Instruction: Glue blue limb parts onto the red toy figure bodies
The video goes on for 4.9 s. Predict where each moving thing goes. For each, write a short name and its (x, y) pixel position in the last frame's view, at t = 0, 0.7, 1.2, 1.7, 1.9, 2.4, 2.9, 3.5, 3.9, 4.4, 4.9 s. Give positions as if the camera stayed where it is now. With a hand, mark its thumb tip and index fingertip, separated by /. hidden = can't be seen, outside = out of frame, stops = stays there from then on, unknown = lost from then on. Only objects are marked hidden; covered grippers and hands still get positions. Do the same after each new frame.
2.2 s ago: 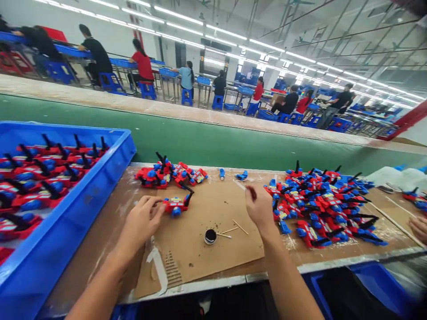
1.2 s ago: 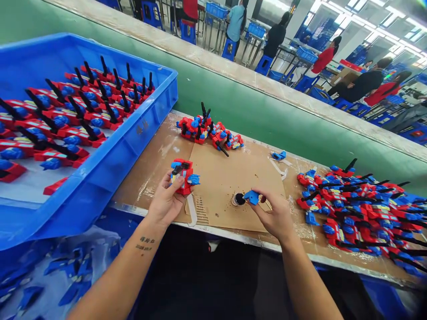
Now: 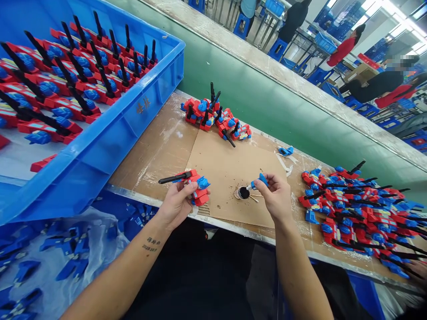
blue limb part: (259, 182) (257, 183) (257, 181) (280, 132) (268, 128) (259, 128) stops
blue limb part: (284, 152) (284, 152) (284, 152) hidden hidden hidden (283, 150) (270, 195) (251, 192) (255, 184) (263, 181)
right hand: (254, 181)/(258, 180) (252, 185)/(253, 179) (252, 183)/(252, 176) (275, 136)/(277, 129) (268, 127)/(270, 126) (279, 122)/(279, 123) (281, 143)/(285, 146) (269, 198)/(272, 186) (250, 194)/(243, 187) (251, 188)/(251, 178) (260, 186)/(262, 175)

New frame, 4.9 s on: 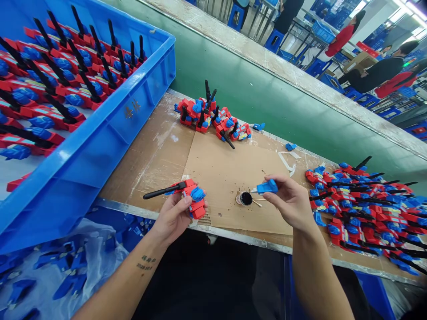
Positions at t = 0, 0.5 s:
red toy figure body with black stick: (195, 198) (234, 212)
blue limb part: (266, 188) (278, 203)
left hand: (192, 197)/(197, 186) (239, 205)/(234, 201)
right hand: (263, 194)/(264, 181) (279, 209)/(279, 191)

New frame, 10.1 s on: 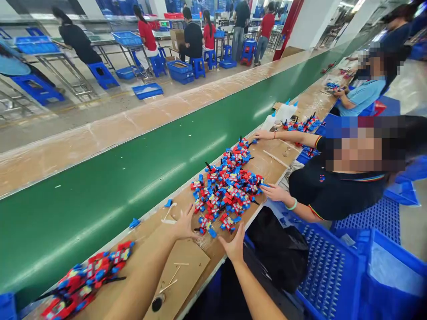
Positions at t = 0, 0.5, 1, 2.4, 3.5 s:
pile of red and blue toy figures: (225, 188) (228, 187) (231, 185) (245, 176) (252, 170)
left hand: (199, 239)/(195, 202) (199, 228)/(201, 201) (203, 227)/(207, 201) (220, 216)/(221, 193) (229, 209)/(227, 188)
right hand: (222, 235)/(243, 222) (226, 223)/(247, 210) (230, 220)/(251, 206) (243, 208)/(263, 195) (251, 201)/(269, 188)

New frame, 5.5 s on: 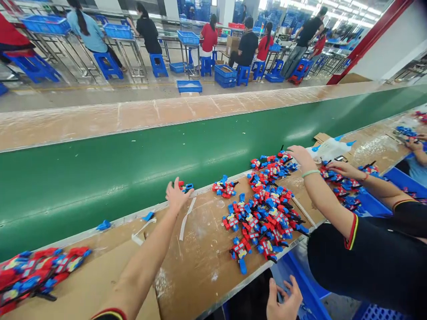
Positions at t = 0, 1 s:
red and blue assembled toy figure: (185, 188) (217, 190)
left hand: (191, 188)/(180, 179) (224, 191)/(226, 179)
right hand: (270, 279)/(291, 273) (263, 281)/(266, 270)

